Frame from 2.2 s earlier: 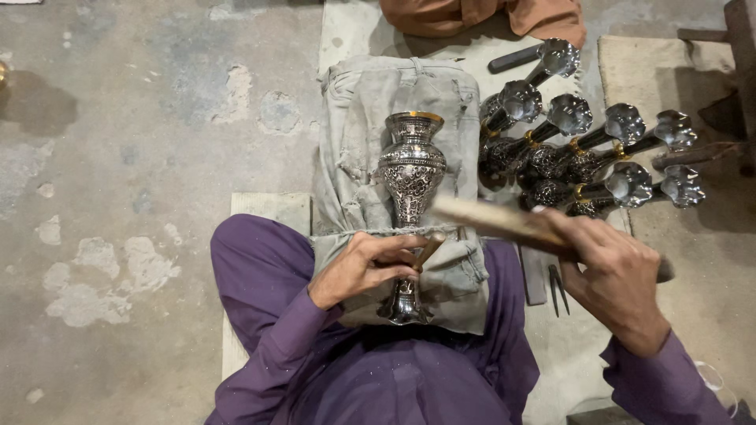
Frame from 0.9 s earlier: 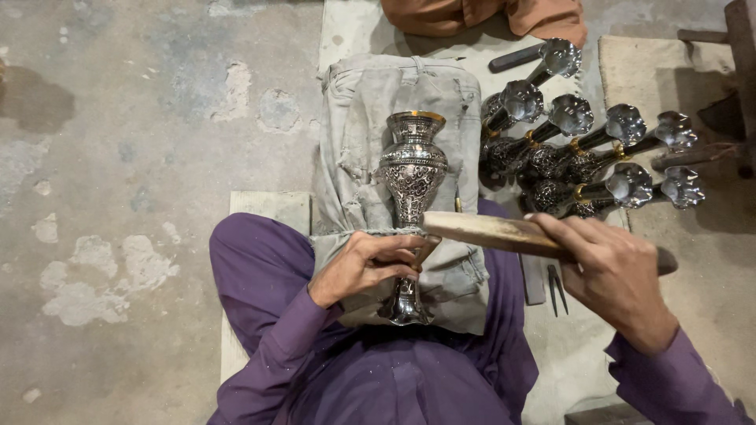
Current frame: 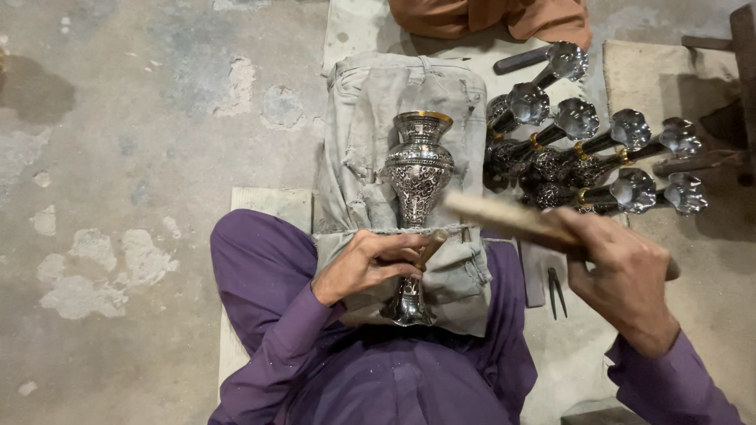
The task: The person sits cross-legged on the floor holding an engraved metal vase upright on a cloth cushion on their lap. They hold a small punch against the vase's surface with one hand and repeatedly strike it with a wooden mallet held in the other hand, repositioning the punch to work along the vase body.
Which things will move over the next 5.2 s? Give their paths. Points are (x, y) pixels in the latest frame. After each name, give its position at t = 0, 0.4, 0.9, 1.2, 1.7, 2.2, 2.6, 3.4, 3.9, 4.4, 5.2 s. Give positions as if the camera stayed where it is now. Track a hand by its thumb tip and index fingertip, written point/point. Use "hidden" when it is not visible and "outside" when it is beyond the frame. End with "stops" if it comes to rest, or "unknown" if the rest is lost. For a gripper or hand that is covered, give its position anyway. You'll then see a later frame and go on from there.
flat wooden mallet stick: (560, 234) (561, 217) (555, 236) (554, 235) (553, 238) (559, 229) (554, 234) (557, 243) (505, 259) (411, 314) (462, 291)
small engraving punch: (430, 249) (429, 249) (427, 250) (424, 252) (423, 251) (424, 249) (423, 252) (422, 252) (343, 220) (313, 224) (354, 229)
left hand: (414, 271)/(430, 237) (413, 274)/(427, 239) (410, 275)/(425, 240) (408, 274)/(422, 240) (407, 273)/(419, 238) (408, 272)/(419, 238) (408, 272)/(420, 239) (404, 271)/(419, 241) (358, 232)/(350, 211) (329, 244)/(314, 214) (359, 253)/(354, 217)
right hand: (564, 241)/(558, 211) (563, 239)/(559, 207) (557, 240)/(545, 213) (563, 239)/(554, 209) (566, 242)/(545, 214) (559, 240)/(550, 207) (562, 236)/(545, 213) (567, 245)/(556, 209) (515, 292)/(515, 267) (434, 328)/(440, 300) (434, 309)/(445, 283)

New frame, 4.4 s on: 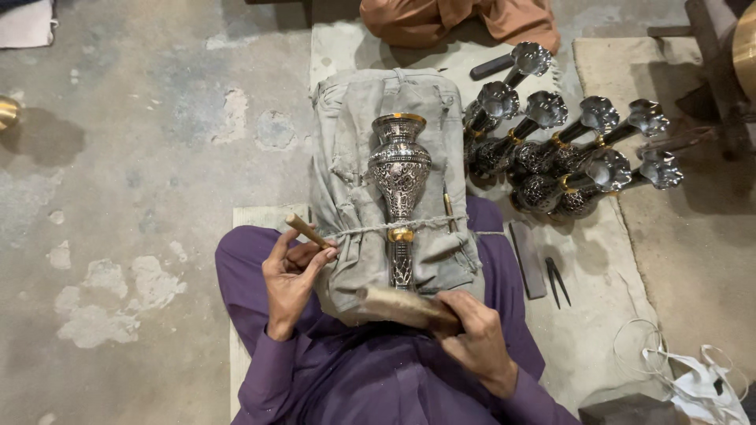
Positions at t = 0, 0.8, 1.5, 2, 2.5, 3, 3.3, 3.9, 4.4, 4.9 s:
flat wooden mallet stick: (411, 311) (459, 285) (522, 208) (513, 204) (523, 237) (531, 241) (542, 242) (544, 237) (546, 241) (539, 217)
small engraving punch: (310, 233) (349, 233) (421, 235) (426, 237) stops
left hand: (326, 250)/(310, 222) (355, 256)/(348, 222) (411, 258)/(420, 224) (414, 260)/(424, 224) (414, 258)/(427, 224) (414, 258)/(428, 222) (415, 259)/(430, 223) (417, 258)/(431, 224) (419, 261)/(434, 224) (416, 257)/(427, 220)
right hand: (434, 322)/(437, 294) (434, 306)/(442, 279) (472, 270)/(481, 257) (525, 245)/(528, 200) (534, 250)/(531, 209) (536, 253)/(531, 218) (546, 253)/(543, 217) (558, 251)/(555, 215) (553, 250)/(546, 216) (557, 254)/(559, 206)

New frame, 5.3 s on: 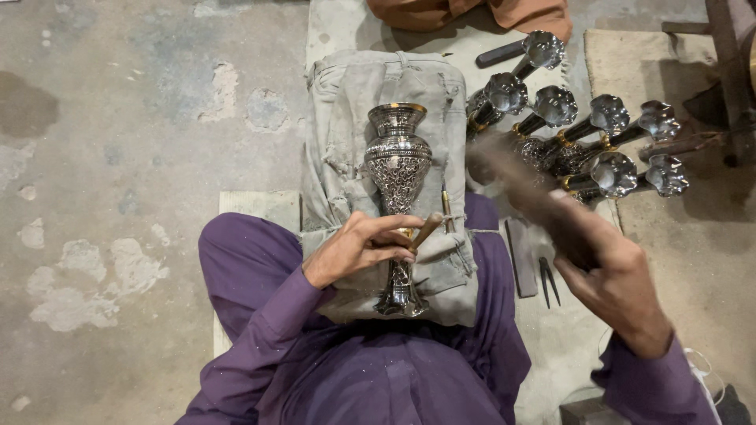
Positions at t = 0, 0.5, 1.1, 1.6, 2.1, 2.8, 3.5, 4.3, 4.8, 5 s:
flat wooden mallet stick: (543, 209) (545, 218) (538, 216) (546, 236) (535, 234) (550, 204) (538, 234) (550, 204) (491, 140) (472, 178)
small engraving punch: (425, 231) (424, 232) (423, 232) (424, 232) (424, 233) (423, 235) (425, 236) (398, 217) (392, 213) (393, 214)
left hand: (410, 256)/(424, 219) (407, 257)/(421, 220) (406, 256)/(423, 221) (407, 254)/(423, 221) (405, 253)/(423, 219) (401, 252)/(423, 221) (402, 253)/(425, 222) (395, 242)/(395, 204) stops
right hand: (555, 244)/(561, 203) (551, 246)/(555, 199) (558, 242)/(559, 207) (550, 250)/(546, 213) (537, 252)/(538, 221) (544, 249)/(552, 208) (556, 245)/(558, 214) (468, 265)/(480, 246) (510, 211)/(520, 153) (510, 206)/(492, 154)

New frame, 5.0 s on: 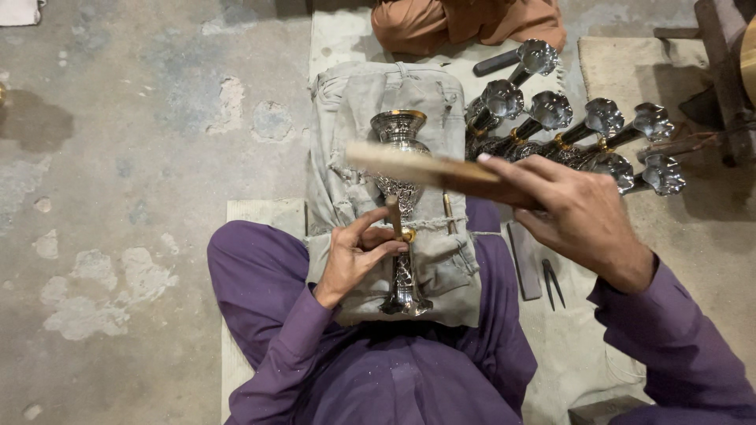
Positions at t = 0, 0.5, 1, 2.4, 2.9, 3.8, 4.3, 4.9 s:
flat wooden mallet stick: (472, 181) (459, 148) (464, 167) (480, 181) (462, 153) (497, 193) (475, 199) (558, 251)
small engraving punch: (396, 218) (397, 218) (400, 218) (399, 220) (399, 221) (399, 226) (396, 226) (343, 236)
left hand: (398, 246)/(393, 210) (397, 244)/(394, 209) (399, 246)/(395, 211) (399, 246)/(396, 212) (396, 246)/(394, 211) (396, 247)/(397, 212) (393, 246)/(397, 210) (356, 260)/(345, 228)
right hand: (510, 208)/(490, 157) (508, 192)/(483, 145) (501, 184)/(479, 142) (506, 189)/(477, 151) (506, 195)/(486, 148) (513, 208)/(500, 166) (517, 214)/(499, 177) (455, 271)/(472, 265)

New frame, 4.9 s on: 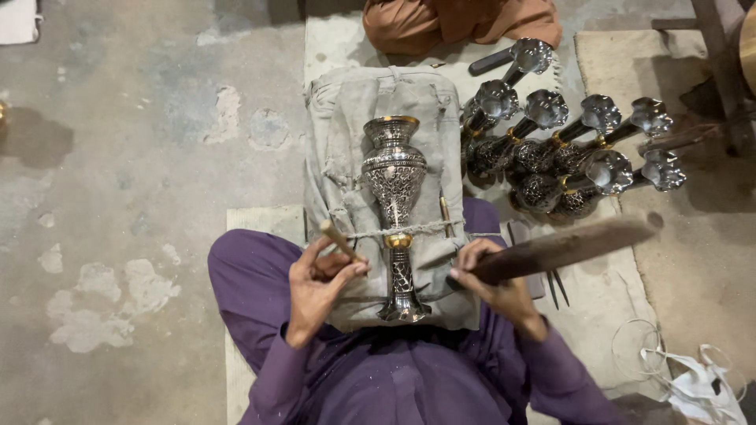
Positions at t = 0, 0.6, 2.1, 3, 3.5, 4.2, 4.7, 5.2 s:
flat wooden mallet stick: (558, 250) (421, 272) (495, 253) (486, 247) (487, 248) (503, 251) (517, 235) (499, 250)
small engraving punch: (341, 242) (362, 310) (419, 239) (429, 246) stops
left hand: (356, 265)/(343, 234) (364, 321)/(363, 297) (410, 270)/(417, 231) (415, 275)/(427, 237) stops
right hand: (455, 274)/(472, 267) (425, 317)/(437, 295) (483, 293)/(492, 276) (493, 283)/(502, 247) (505, 283)/(510, 245) (508, 284)/(513, 247) (513, 278)/(520, 245) (513, 281)/(515, 249)

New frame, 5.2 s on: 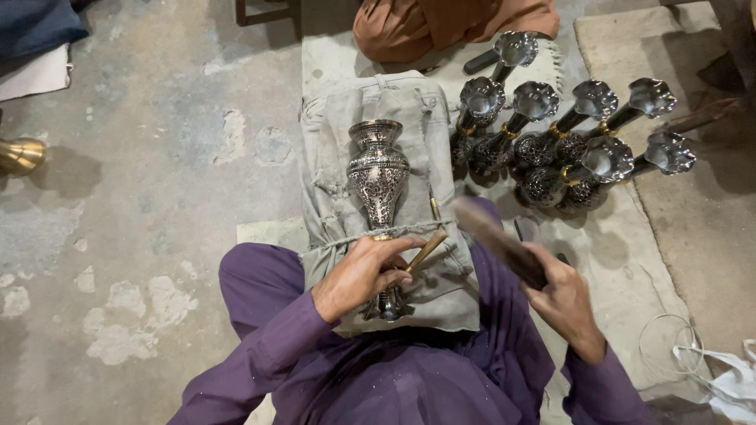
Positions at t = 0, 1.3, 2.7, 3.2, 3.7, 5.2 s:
flat wooden mallet stick: (504, 248) (512, 256) (535, 231) (506, 246) (522, 238) (506, 260)

